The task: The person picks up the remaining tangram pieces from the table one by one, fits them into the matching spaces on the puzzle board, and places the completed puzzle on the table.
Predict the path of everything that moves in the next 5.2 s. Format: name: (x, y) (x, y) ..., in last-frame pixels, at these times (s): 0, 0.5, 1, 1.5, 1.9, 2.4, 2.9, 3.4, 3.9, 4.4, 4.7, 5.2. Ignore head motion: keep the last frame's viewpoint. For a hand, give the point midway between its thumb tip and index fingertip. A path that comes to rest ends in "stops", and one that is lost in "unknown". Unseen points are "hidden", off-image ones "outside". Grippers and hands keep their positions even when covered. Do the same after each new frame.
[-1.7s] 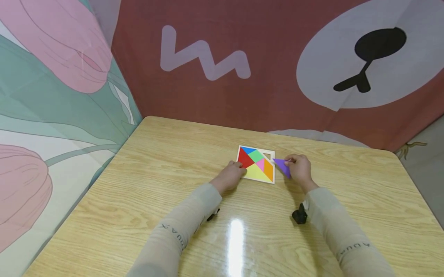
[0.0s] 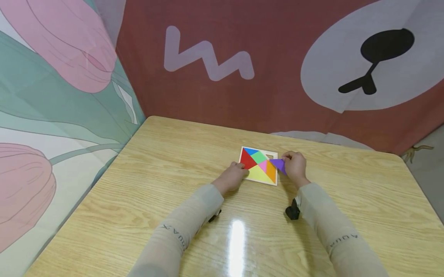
purple triangle tangram piece: (280, 165) (279, 163) (277, 161) (275, 159) (274, 158) (273, 157) (272, 157) (271, 157) stops
right hand: (286, 157) (286, 156) (286, 155) (285, 154) (283, 155) (281, 154) (280, 153) (279, 152) (278, 153) (275, 154) stops

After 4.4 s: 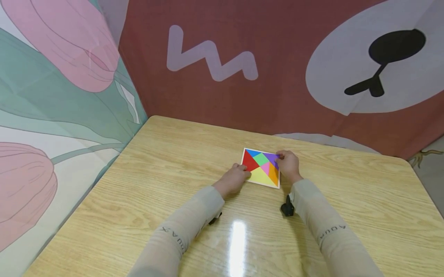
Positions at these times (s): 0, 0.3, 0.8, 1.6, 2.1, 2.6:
right hand: (278, 156) (278, 157) (278, 160) (278, 161) (280, 164) (278, 171)

